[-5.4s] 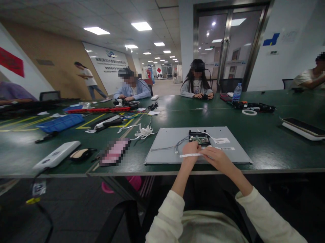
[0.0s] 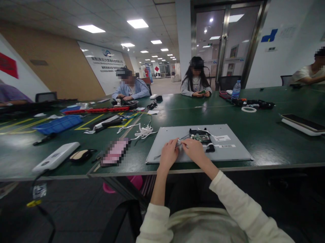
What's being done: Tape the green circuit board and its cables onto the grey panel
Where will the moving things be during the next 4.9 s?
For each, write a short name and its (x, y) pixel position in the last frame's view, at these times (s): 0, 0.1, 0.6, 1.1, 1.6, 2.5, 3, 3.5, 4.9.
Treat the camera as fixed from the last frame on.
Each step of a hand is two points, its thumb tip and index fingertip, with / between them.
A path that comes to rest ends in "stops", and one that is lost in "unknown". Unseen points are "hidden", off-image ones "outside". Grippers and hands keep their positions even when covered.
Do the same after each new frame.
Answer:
left hand: (177, 147)/(179, 139) (176, 144)/(178, 137) (172, 135)/(178, 139) (177, 135)/(181, 134) (176, 135)/(180, 133) (178, 149)/(180, 143) (177, 149)/(180, 140) (176, 149)/(181, 142) (159, 130)/(154, 123)
right hand: (184, 144)/(181, 143) (186, 141)/(182, 139) (188, 154)/(182, 149) (181, 146)/(180, 151) (183, 149)/(182, 153) (183, 145)/(180, 145) (182, 145)/(182, 137) (183, 145)/(183, 141) (191, 162)/(187, 153)

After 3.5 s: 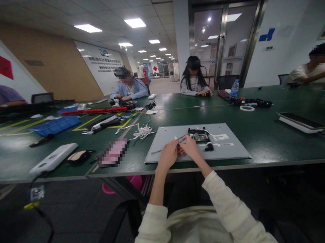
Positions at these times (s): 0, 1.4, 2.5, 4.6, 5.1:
bunch of white paper strips: (143, 132) (141, 133) (101, 158) hidden hidden
left hand: (176, 148)/(181, 142) (158, 130)/(154, 123) (105, 147)/(110, 152) unknown
right hand: (182, 145)/(182, 140) (190, 162)/(186, 153) (191, 162)/(186, 153) unknown

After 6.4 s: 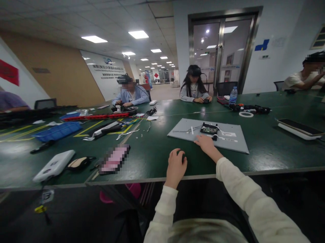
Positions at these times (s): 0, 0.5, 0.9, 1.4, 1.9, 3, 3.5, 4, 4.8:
grey panel with circuit board: (208, 134) (216, 132) (216, 133) (230, 135) (255, 139) (258, 139) stops
white tape strip: (192, 130) (199, 128) (199, 128) (211, 128) (236, 126) stops
right hand: (196, 142)/(199, 139) (210, 140)/(209, 131) (215, 141)/(216, 134) (221, 140)/(227, 137) (234, 137)/(246, 137) (247, 135)/(256, 132) (245, 137)/(253, 133) (242, 138)/(249, 134) (232, 136)/(236, 135)

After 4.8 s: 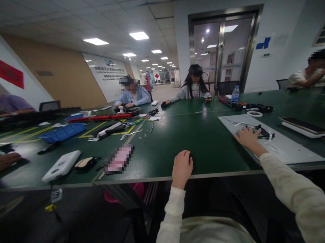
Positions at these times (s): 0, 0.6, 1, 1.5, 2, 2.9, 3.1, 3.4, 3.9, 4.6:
grey panel with circuit board: (263, 135) (262, 136) (254, 136) (241, 136) (220, 139) (207, 145) (204, 147) (200, 148) (196, 148) (194, 149)
white tape strip: (239, 124) (238, 125) (231, 125) (221, 127) (202, 134) (189, 144) (187, 146) (184, 149) stops
left hand: (191, 158)/(191, 153) (191, 158)/(191, 152) (191, 158)/(191, 152) (191, 157)/(191, 153) (187, 154)/(188, 146) (184, 143)/(183, 141) (182, 145)/(181, 145) (180, 148)/(177, 147) (178, 150)/(174, 147) (180, 154)/(175, 147)
right hand: (235, 135)/(239, 134) (234, 135)/(236, 134) (229, 136)/(230, 135) (222, 141)/(220, 137) (212, 152)/(206, 146) (210, 166)/(199, 159) (211, 168)/(199, 159) (210, 170)/(199, 159) (210, 168)/(200, 150) (222, 134)/(218, 128)

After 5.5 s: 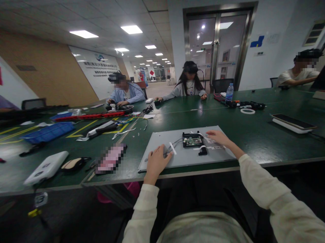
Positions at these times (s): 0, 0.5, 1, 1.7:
grey panel with circuit board: (186, 147) (186, 147) (208, 137) (239, 130)
white tape strip: (173, 148) (173, 148) (190, 135) (222, 120)
left hand: (170, 153)/(166, 147) (170, 152)/(166, 146) (193, 139)/(188, 130) (202, 152)/(198, 141)
right hand: (208, 136)/(205, 134) (201, 148)/(197, 136) (215, 156)/(210, 145) (222, 133)/(227, 128)

